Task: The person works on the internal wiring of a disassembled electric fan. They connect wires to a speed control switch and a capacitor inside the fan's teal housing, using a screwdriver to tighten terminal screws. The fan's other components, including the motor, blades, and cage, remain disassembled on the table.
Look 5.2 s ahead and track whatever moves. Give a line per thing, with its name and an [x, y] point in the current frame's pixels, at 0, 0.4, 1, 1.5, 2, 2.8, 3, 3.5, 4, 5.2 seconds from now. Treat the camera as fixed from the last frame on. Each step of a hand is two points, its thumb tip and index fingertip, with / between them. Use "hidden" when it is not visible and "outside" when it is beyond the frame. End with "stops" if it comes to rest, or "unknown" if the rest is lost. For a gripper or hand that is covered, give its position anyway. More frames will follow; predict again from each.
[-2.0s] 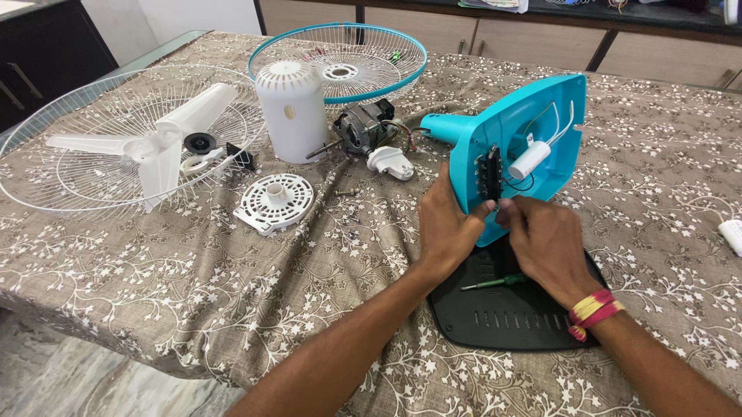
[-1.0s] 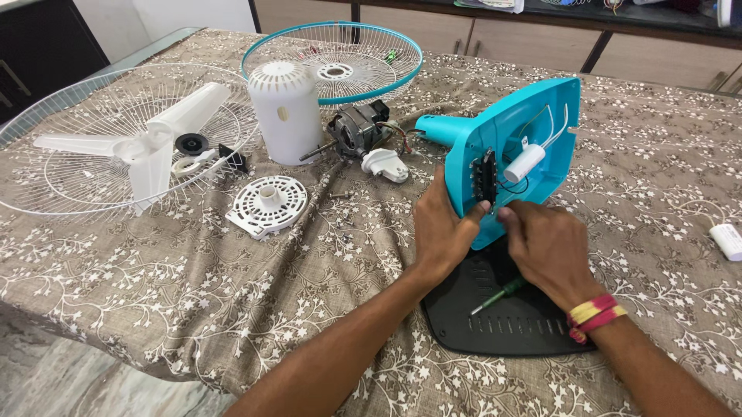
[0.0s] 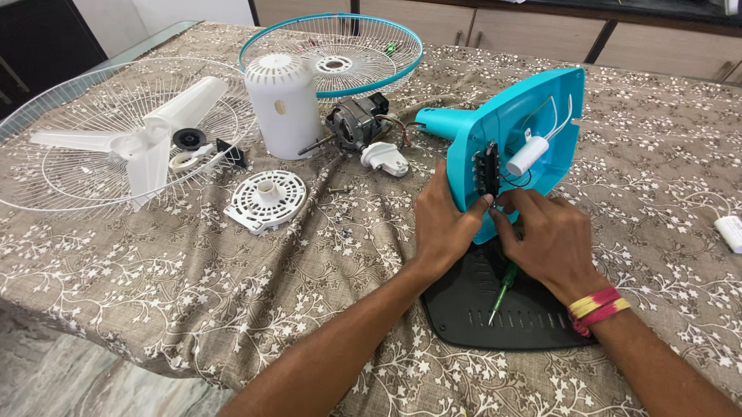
green screwdriver: [506, 287] [506, 287] [506, 287] [506, 287] [506, 287] [510, 292] [507, 288] [540, 226] [533, 224] [529, 224]
right hand: [496, 212]/[506, 204] [495, 206]/[506, 209] [495, 207]/[503, 212] [505, 209]/[510, 205] [501, 199]/[504, 205] [524, 292]/[511, 264] [508, 296]/[505, 274] [542, 227]/[538, 212] [538, 225]/[536, 214] [524, 226]/[541, 205]

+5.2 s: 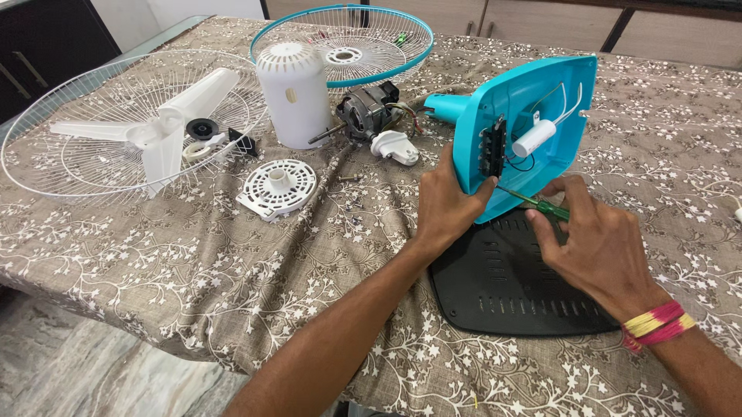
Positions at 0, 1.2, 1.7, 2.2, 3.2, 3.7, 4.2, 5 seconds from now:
teal fan base housing: [525, 137] [520, 134] [518, 136] [527, 135] [519, 132] [500, 131] [498, 134] [504, 144]
green screwdriver: [541, 205] [526, 203] [524, 198] [519, 196] [522, 215] [528, 294] [524, 295] [517, 294]
left hand: [494, 181]/[465, 147] [491, 168]/[472, 157] [480, 191]/[461, 132] [475, 192]/[469, 136] [461, 187]/[456, 147] [435, 184]/[433, 135] [438, 175]/[437, 154] [433, 163]/[434, 129]
right hand: [535, 214]/[554, 192] [529, 205]/[543, 209] [540, 212]/[544, 202] [530, 208]/[537, 199] [509, 217]/[520, 229] [501, 309]/[506, 284] [495, 302]/[500, 284] [489, 298]/[499, 283]

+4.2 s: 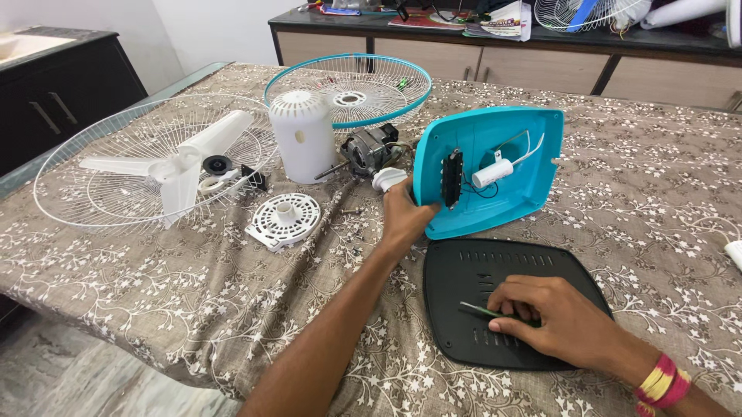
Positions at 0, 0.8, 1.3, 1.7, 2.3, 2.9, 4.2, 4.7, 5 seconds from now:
green screwdriver: [506, 317] [500, 316] [506, 348] stops
left hand: [435, 206]/[433, 187] [429, 195]/[430, 165] [465, 188]/[441, 164] [465, 200]/[439, 155] [464, 205]/[431, 142] [448, 201]/[418, 152] [448, 208]/[423, 159] [449, 200]/[422, 152] [449, 199]/[422, 159]
right hand: [487, 327]/[492, 310] [481, 324]/[492, 309] [545, 196]/[582, 166] [526, 186]/[551, 147] [522, 197]/[557, 148] [518, 197]/[551, 151] stops

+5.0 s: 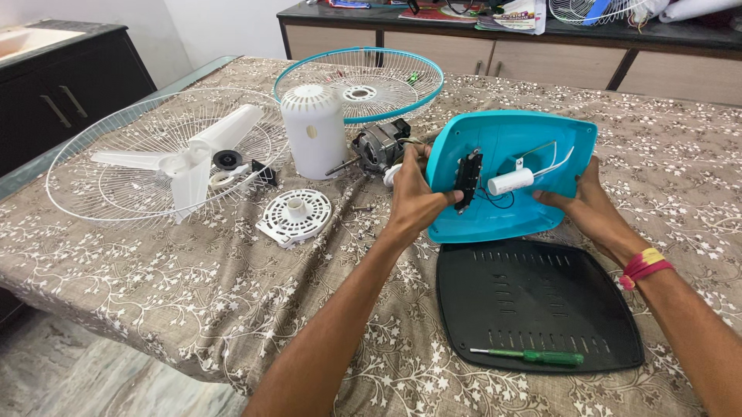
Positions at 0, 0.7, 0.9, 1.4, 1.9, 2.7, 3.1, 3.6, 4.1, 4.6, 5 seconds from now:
teal fan base housing: [510, 177] [510, 176] [510, 175] [508, 174] [507, 175] [500, 174] stops
green screwdriver: [529, 356] [529, 356] [529, 356] [529, 356] [529, 356] [529, 356] [529, 356] [613, 296] [644, 276] stops
black base cover plate: [537, 306] [537, 306] [537, 306] [537, 306] [537, 306] [537, 306] [537, 306] [537, 306] [537, 306] [535, 306] [557, 235]
left hand: [463, 197]/[435, 155] [466, 181]/[446, 155] [464, 180]/[446, 155] [464, 183]/[433, 172] [465, 183]/[445, 164] [435, 154]/[434, 153] [410, 148]/[433, 154] stops
right hand: [535, 196]/[570, 151] [534, 196]/[570, 150] [535, 196]/[570, 149] [535, 196]/[570, 149] [535, 197]/[568, 148] [589, 227]/[595, 198] [564, 336]/[553, 312] [607, 309]/[603, 289] [642, 344]/[609, 328] [656, 375]/[657, 363] [670, 234]/[652, 227]

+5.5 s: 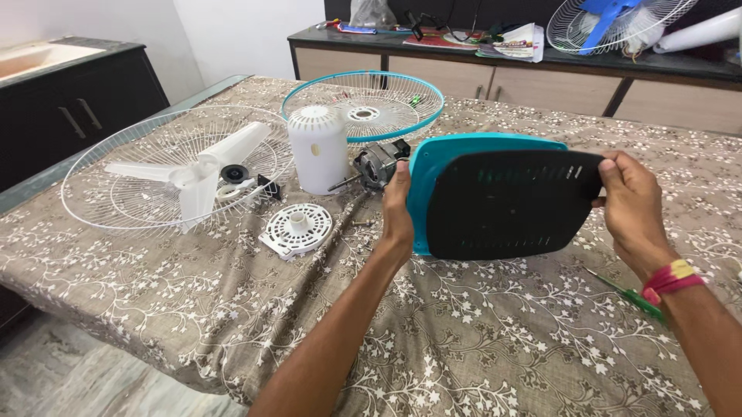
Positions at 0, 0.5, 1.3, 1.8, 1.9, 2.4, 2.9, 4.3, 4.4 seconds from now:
black base cover plate: [512, 205] [488, 196] [492, 191] [491, 193] [491, 192] [500, 199] [501, 200] [514, 303] [514, 306]
left hand: [398, 165]/[430, 170] [412, 165]/[424, 168] [420, 160]/[425, 175] [419, 162]/[421, 170] [417, 162]/[422, 174] [421, 165]/[425, 173] [467, 186]/[432, 165] [474, 211]/[470, 181] [476, 219]/[477, 191]
right hand: [605, 160]/[585, 167] [567, 148]/[569, 146] [550, 160]/[566, 145] [549, 160]/[564, 142] [548, 159]/[563, 141] [547, 179]/[563, 168] [550, 187]/[563, 172] [577, 313]/[569, 276] [580, 312]/[567, 279]

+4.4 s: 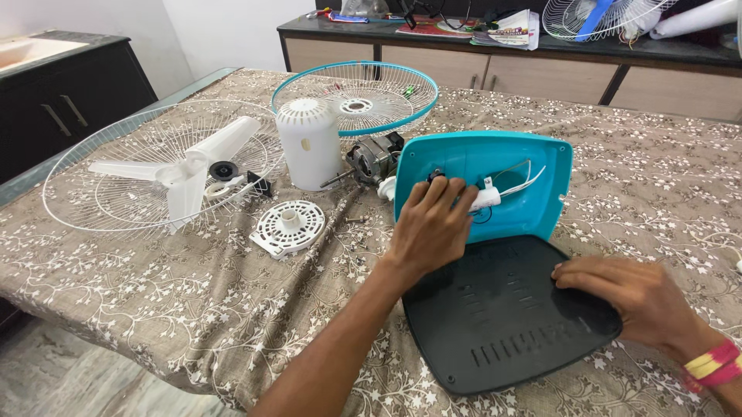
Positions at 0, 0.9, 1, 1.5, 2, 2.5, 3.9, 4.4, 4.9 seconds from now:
teal fan base housing: [487, 186] [490, 186] [490, 186] [493, 189] [500, 187] stops
green screwdriver: [591, 269] [591, 269] [591, 269] [591, 269] [642, 264] [577, 211] [541, 210] [528, 199] [523, 196]
left hand: [469, 219]/[471, 189] [451, 212]/[470, 195] [450, 213]/[470, 195] [482, 223]/[478, 192] [496, 219]/[492, 193] [498, 208]/[480, 134] [508, 216]/[483, 132] stops
right hand: [577, 312]/[563, 279] [519, 201]/[513, 196] [507, 197]/[501, 196] [586, 232]/[596, 231] [646, 272]/[653, 273] [577, 216]/[564, 201] [540, 218]/[535, 198] [532, 217]/[527, 194] [544, 228]/[516, 191]

